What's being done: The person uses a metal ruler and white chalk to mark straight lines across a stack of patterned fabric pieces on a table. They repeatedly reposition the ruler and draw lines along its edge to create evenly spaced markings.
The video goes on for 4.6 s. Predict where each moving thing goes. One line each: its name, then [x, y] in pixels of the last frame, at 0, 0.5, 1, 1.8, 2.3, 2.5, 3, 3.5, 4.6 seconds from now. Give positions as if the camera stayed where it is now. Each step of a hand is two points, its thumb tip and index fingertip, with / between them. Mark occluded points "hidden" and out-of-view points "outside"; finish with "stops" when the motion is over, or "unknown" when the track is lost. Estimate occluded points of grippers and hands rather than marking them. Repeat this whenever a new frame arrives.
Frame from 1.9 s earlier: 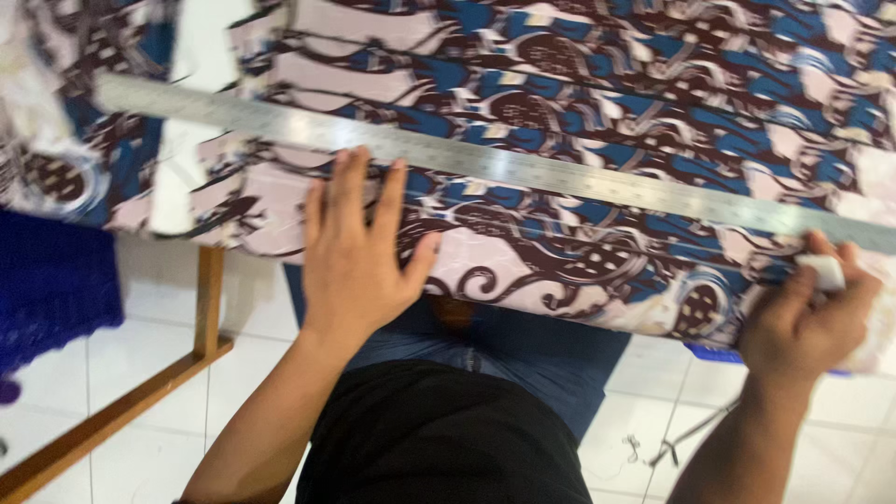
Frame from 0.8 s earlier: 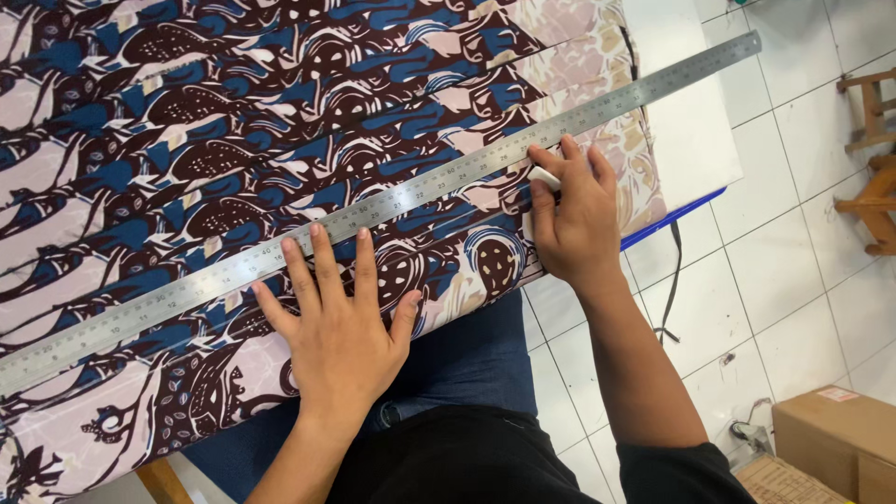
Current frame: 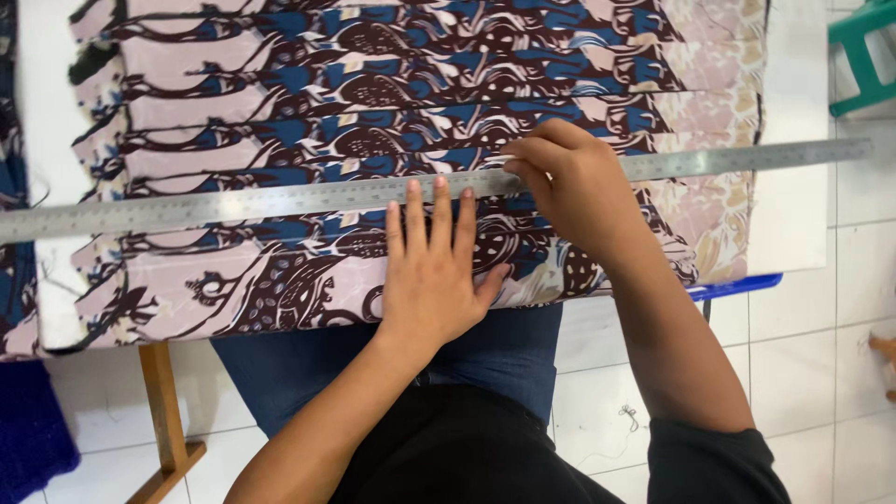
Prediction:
long metal ruler: [413, 189] [419, 184] [409, 181] [407, 168] [402, 160] [389, 158] [425, 166] [430, 186] [408, 200]
white tailor's chalk: [512, 162] [496, 157] [457, 161] [236, 163] [109, 124] [279, 57] [411, 149] [558, 160] hidden
left hand: [504, 267]/[464, 187] [503, 263]/[461, 186] [505, 259]/[462, 183] [494, 264]/[460, 181] [485, 253]/[459, 171] [492, 250]/[455, 164] [503, 260]/[468, 184] [501, 275]/[474, 193] [460, 248]/[447, 198]
right hand: [510, 160]/[509, 148] [502, 158]/[503, 150] [466, 163]/[463, 156] [241, 171]/[235, 163] [106, 138]/[106, 120] [285, 71]/[293, 54] [411, 158]/[410, 144] [558, 168]/[565, 156] [829, 149]/[834, 132]

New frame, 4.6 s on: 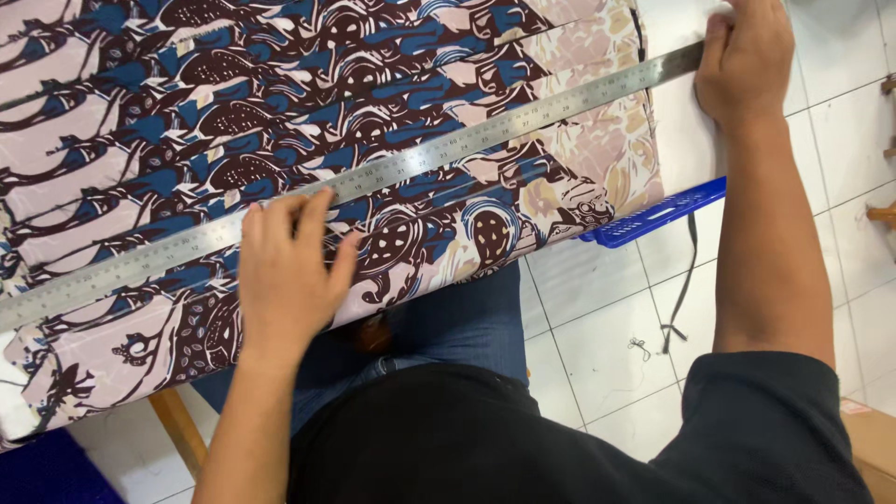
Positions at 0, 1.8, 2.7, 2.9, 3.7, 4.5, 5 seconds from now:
long metal ruler: [301, 204] [306, 244] [305, 177] [305, 175] [308, 175] [312, 180] [294, 181]
white tailor's chalk: hidden hidden [459, 137] [480, 158] [461, 147] [453, 154] [445, 145]
left hand: [356, 238]/[326, 193] [261, 250]/[239, 247] [248, 212]/[223, 203] [242, 259]/[203, 231] [237, 271]/[192, 243] [234, 273]/[193, 247] [225, 278]/[179, 246]
right hand: [731, 29]/[729, 10] [755, 61]/[748, 64] [457, 142]/[453, 120] [472, 157]/[476, 145] [458, 147]/[461, 145] [450, 153]/[453, 142] [442, 143]/[445, 127]

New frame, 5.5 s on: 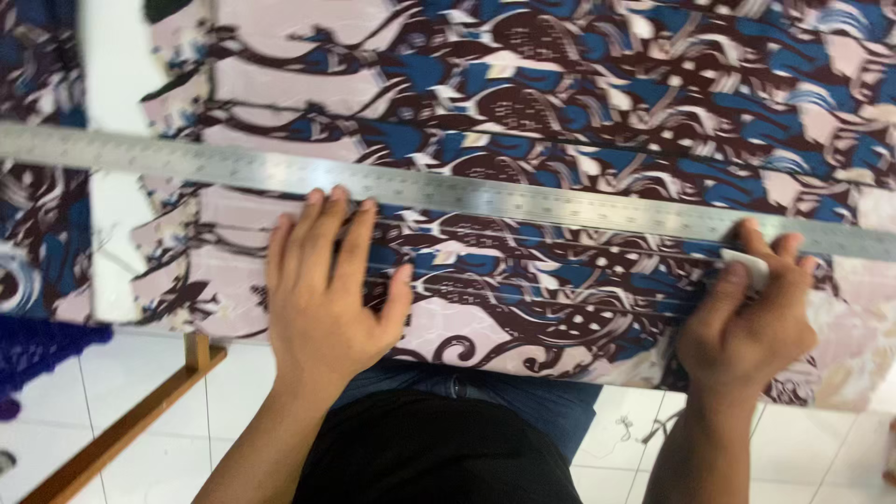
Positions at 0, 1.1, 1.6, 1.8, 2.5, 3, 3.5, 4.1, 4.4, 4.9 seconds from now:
long metal ruler: [581, 210] [569, 195] [576, 195] [582, 204] [505, 211] [484, 205] [450, 195] [435, 190] [452, 199] [505, 208]
white tailor's chalk: [746, 267] [747, 257] [747, 255] [757, 263] [675, 252] [401, 171] [339, 148] [97, 99] [352, 82] [396, 159]
left hand: [400, 265]/[366, 206] [407, 256]/[365, 186] [407, 255]/[370, 179] [409, 261]/[372, 184] [425, 266]/[402, 190] [421, 260]/[392, 187] [414, 256]/[373, 180] [416, 260]/[377, 187] [416, 261]/[381, 180] [425, 266]/[396, 186]
right hand: [743, 262]/[753, 237] [746, 256]/[756, 249] [747, 257]/[758, 248] [751, 268]/[762, 259] [669, 247]/[683, 243] [404, 178]/[401, 163] [337, 157]/[341, 139] [109, 101]/[94, 75] [363, 101]/[373, 55] [402, 170]/[393, 151]

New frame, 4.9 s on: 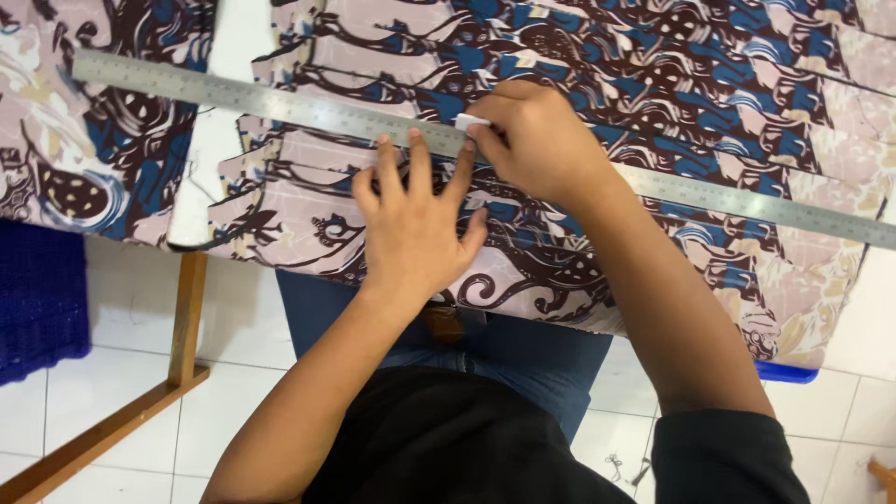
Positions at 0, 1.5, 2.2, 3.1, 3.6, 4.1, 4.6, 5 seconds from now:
long metal ruler: [546, 161] [543, 182] [564, 178] [575, 171] [558, 166] [581, 168] [588, 170] [598, 171]
white tailor's chalk: [472, 123] [862, 234] [719, 247] [717, 243] [720, 243] [742, 252] [729, 252] [732, 252]
left hand: [481, 210]/[467, 145] [457, 226]/[444, 179] [479, 224]/[457, 170] [487, 219]/[466, 154] [480, 217]/[461, 150] [489, 212]/[453, 139] [491, 209]/[447, 134] [492, 208]/[442, 129]
right hand: [475, 131]/[470, 118] [867, 240]/[871, 238] [717, 255]/[727, 246] [716, 245]/[719, 240] [720, 243]/[722, 242] [739, 254]/[756, 220] [732, 256]/[728, 236] [733, 257]/[746, 225]

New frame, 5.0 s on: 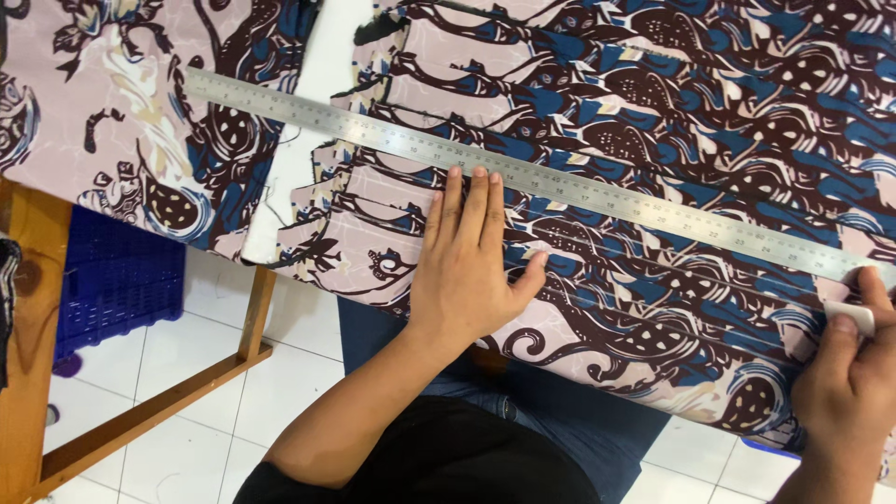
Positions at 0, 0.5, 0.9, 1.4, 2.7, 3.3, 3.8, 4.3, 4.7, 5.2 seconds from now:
long metal ruler: [668, 216] [677, 222] [655, 219] [633, 215] [640, 209] [626, 199] [641, 192] [639, 192] [590, 166] [637, 183]
white tailor's chalk: [848, 318] [849, 321] [856, 322] [859, 317] [853, 301] [833, 217] [770, 199] [543, 141] [381, 91] [623, 96]
left hand: [540, 254]/[492, 174] [543, 253]/[500, 173] [547, 251]/[502, 177] [538, 253]/[495, 189] [689, 300]/[681, 219] [686, 301]/[677, 211] [688, 299]/[671, 204] [665, 309]/[656, 207] [656, 296]/[662, 216] [666, 297]/[671, 196]
right hand: [849, 324]/[872, 285] [846, 317]/[869, 281] [850, 321]/[875, 285] [855, 316]/[867, 297] [848, 306]/[865, 285] [848, 221]/[845, 211] [781, 207]/[779, 193] [550, 154]/[546, 134] [379, 100]/[376, 83] [620, 109]/[626, 74]

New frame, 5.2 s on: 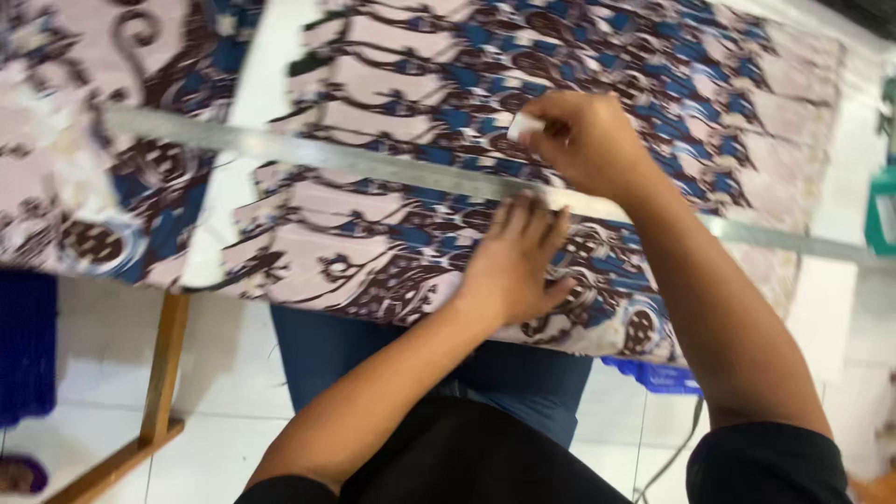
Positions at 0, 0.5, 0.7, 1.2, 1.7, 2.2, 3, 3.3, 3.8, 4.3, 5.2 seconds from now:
long metal ruler: [539, 195] [549, 196] [542, 198] [553, 208] [546, 214] [524, 221] [509, 235] [508, 235] [550, 229] [548, 204] [540, 211]
white tailor's chalk: [525, 127] [553, 180] [581, 187] [728, 222] [851, 251] [829, 281] [823, 302] [825, 301] [678, 309] [680, 274] [690, 276]
left hand: [571, 281]/[564, 202] [578, 287]/[570, 210] [574, 287]/[567, 212] [575, 297]/[575, 224] [573, 299]/[571, 230] [569, 289]/[567, 241] [564, 280]/[555, 234] [553, 274]/[545, 236] [435, 270]/[405, 208] [411, 233]/[368, 169] [398, 241]/[355, 184]
right hand: [524, 136]/[525, 112] [565, 185]/[552, 172] [597, 199]/[584, 186] [788, 251]/[781, 236] [852, 253]/[863, 249] [828, 283]/[828, 288] [820, 323]/[798, 318] [818, 308]/[804, 311] [676, 308]/[687, 304] [678, 278]/[684, 265] [690, 275]/[695, 258]

